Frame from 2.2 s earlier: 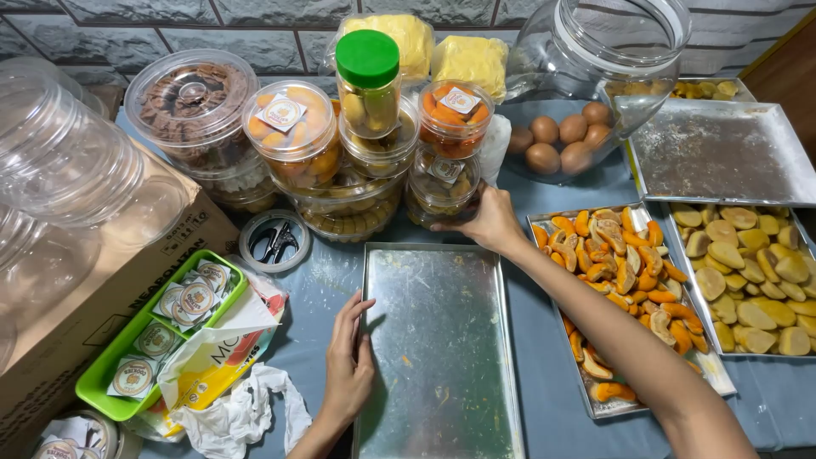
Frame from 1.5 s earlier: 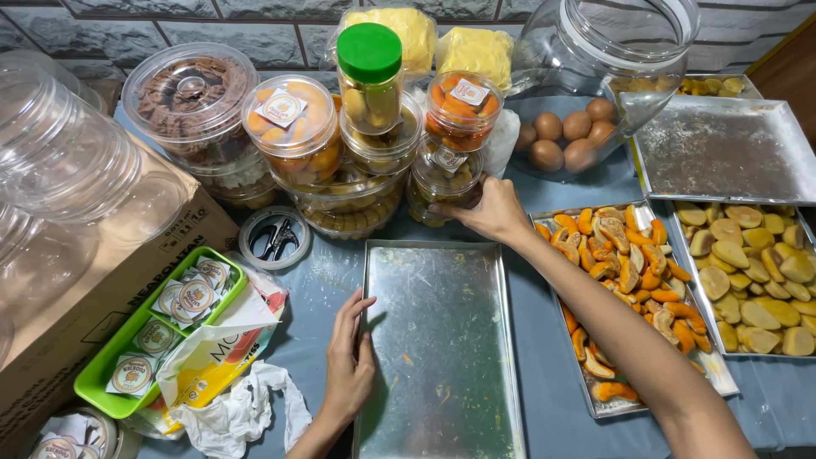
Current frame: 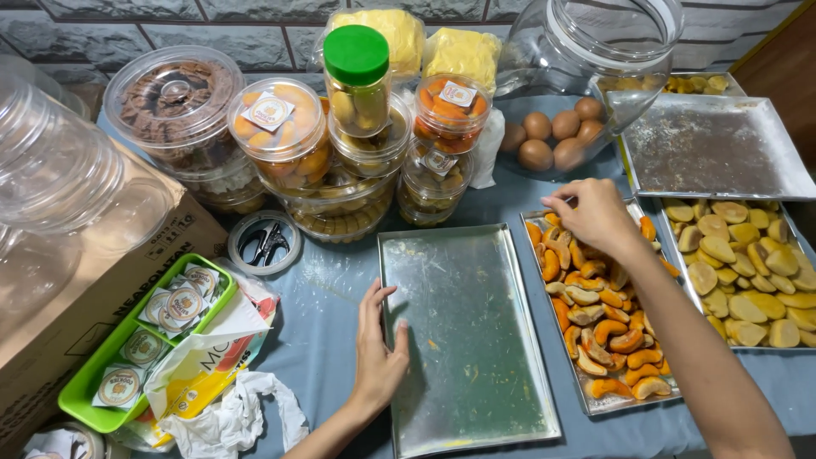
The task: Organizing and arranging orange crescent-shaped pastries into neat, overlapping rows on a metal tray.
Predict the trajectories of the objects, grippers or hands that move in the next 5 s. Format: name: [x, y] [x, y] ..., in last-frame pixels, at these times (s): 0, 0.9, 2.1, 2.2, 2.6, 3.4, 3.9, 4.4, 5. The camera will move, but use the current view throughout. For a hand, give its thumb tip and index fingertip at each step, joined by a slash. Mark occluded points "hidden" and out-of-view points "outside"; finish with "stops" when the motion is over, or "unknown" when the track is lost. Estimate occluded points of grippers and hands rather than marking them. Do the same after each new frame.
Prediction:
orange crescent pastry: [551, 218] [530, 213] [399, 245] stops
orange crescent pastry: hidden hidden hidden hidden hidden hidden [553, 246] [465, 285] [449, 270]
left hand: [403, 321]/[397, 289] [417, 294]/[409, 265] [400, 283]/[398, 262] stops
right hand: [543, 199]/[549, 199] [528, 214]/[538, 208] [405, 258]/[401, 241] [403, 258]/[399, 242] [410, 259]/[407, 244] [561, 248]/[560, 236] [558, 256]/[563, 244] [479, 293]/[469, 280] [457, 279]/[450, 269]

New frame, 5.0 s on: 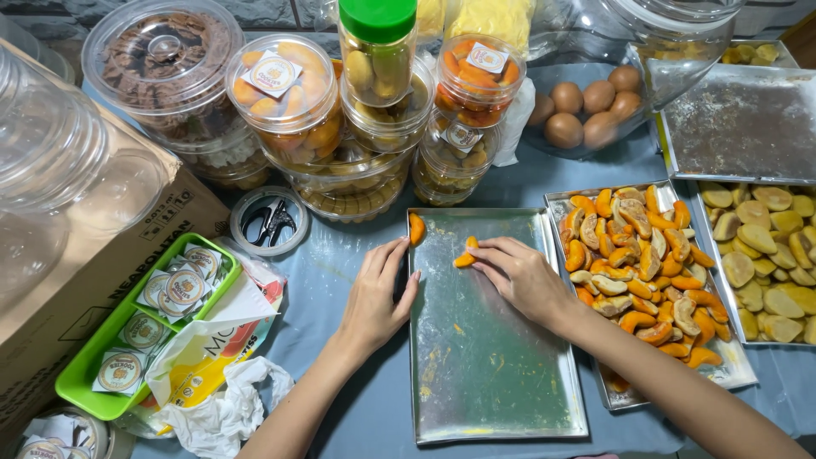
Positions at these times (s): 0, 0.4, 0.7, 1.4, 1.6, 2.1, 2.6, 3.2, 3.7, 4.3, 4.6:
orange crescent pastry: [468, 256] [432, 234] stops
orange crescent pastry: hidden hidden hidden hidden hidden [568, 232] [494, 286] [488, 282] [485, 280] [474, 251] [449, 237]
right hand: [475, 265]/[468, 254] [435, 244]/[430, 231] [428, 242]/[423, 229] [448, 242]/[439, 224] [532, 225]/[530, 220] [565, 239]/[569, 234] [510, 283]/[498, 281] [494, 295]/[492, 277] [483, 299]/[490, 273] [476, 272]/[466, 255] [450, 244]/[444, 221]

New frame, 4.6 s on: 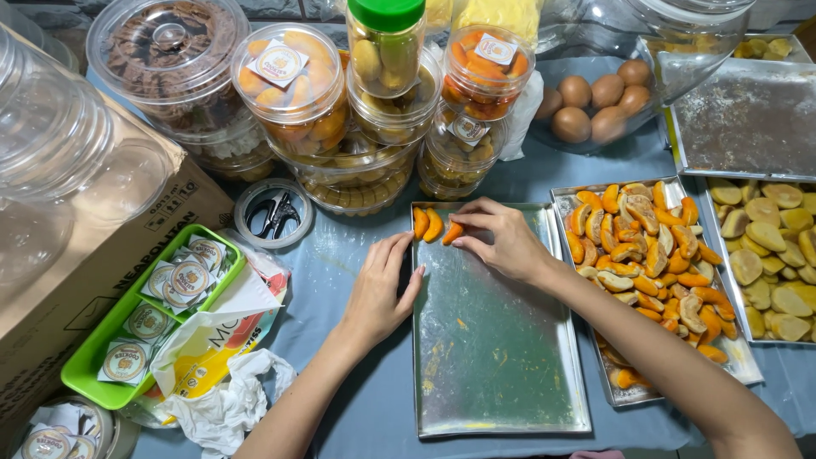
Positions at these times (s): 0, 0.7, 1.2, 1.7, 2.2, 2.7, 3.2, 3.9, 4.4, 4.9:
orange crescent pastry: hidden hidden hidden [590, 210] [498, 260] [481, 236] [461, 225] stops
orange crescent pastry: hidden hidden hidden hidden [575, 246] [575, 246] [575, 246] [573, 244] [572, 243] [544, 251]
right hand: [455, 240]/[449, 216] [442, 238]/[442, 210] [546, 209]/[541, 205] [590, 215]/[589, 204] [516, 276]/[499, 259] [480, 252]/[477, 229] [457, 241]/[458, 214] [486, 217]/[487, 201] [565, 253]/[566, 230] [540, 259]/[543, 238]

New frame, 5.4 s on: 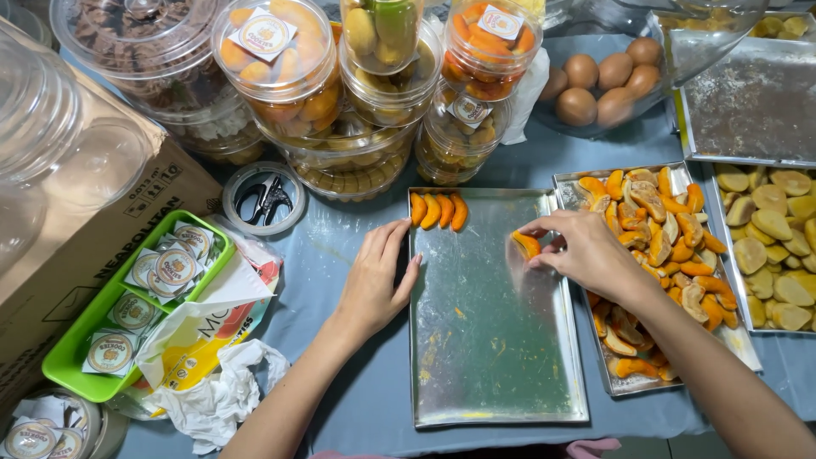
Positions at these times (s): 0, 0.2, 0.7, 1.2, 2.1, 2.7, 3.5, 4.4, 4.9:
orange crescent pastry: [528, 245] [497, 223] [474, 209] stops
orange crescent pastry: hidden hidden hidden hidden [543, 218] [489, 212] stops
orange crescent pastry: hidden hidden hidden hidden hidden hidden hidden [560, 204] [504, 214]
right hand: [532, 264]/[525, 233] [496, 239]/[493, 210] [472, 226]/[472, 193] [503, 195]/[506, 190] [542, 219]/[545, 202] [491, 212]/[499, 196] [561, 204]/[562, 181] [564, 211]/[559, 186] [510, 211]/[509, 194]

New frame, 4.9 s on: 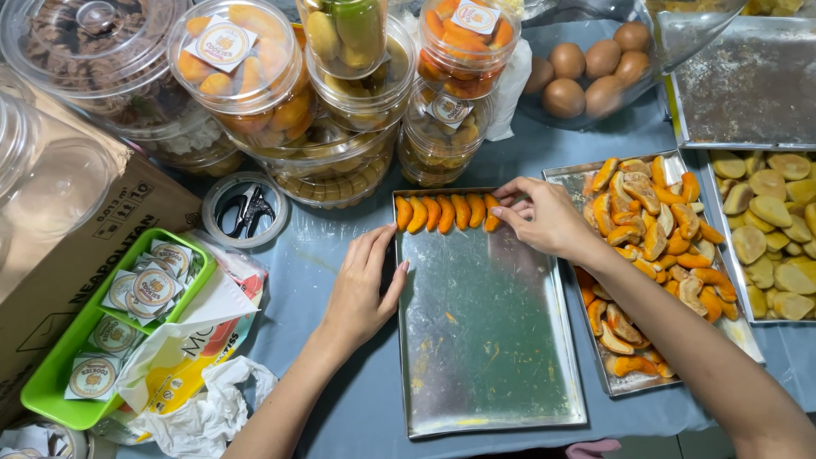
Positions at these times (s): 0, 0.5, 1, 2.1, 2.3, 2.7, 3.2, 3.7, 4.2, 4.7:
orange crescent pastry: hidden hidden hidden [515, 241] [519, 247] [514, 239] [513, 229] [510, 216] [507, 211] [506, 209]
right hand: [498, 209]/[497, 192] [495, 230]/[498, 199] [558, 184]/[557, 179] [528, 252]/[529, 238] [536, 248]/[533, 246] [530, 244]/[525, 230] [528, 234]/[517, 226] [511, 230]/[511, 215] [507, 222]/[503, 204] [617, 189]/[633, 172]

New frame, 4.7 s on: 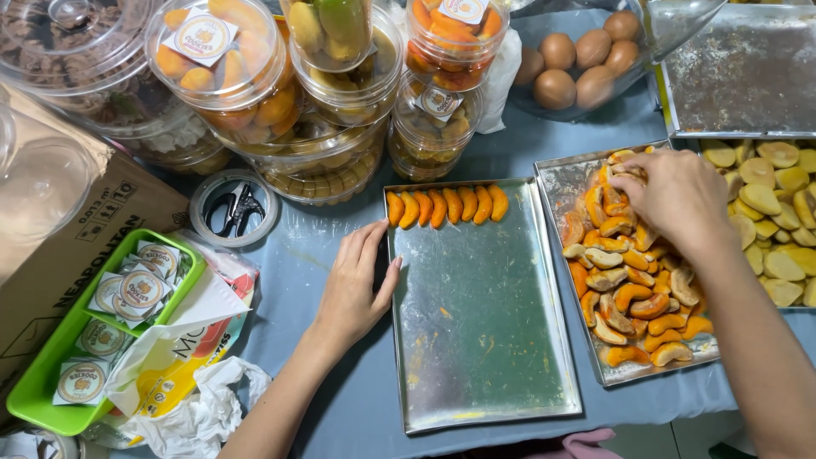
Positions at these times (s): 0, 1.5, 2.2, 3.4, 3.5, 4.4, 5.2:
orange crescent pastry: hidden [522, 220] [517, 217] [513, 201] stops
right hand: [608, 181]/[624, 163] [529, 241]/[532, 229] [511, 234]/[526, 212] [514, 213]/[517, 195] [534, 197]/[529, 187] [627, 242]/[621, 208] [586, 210]/[587, 200]

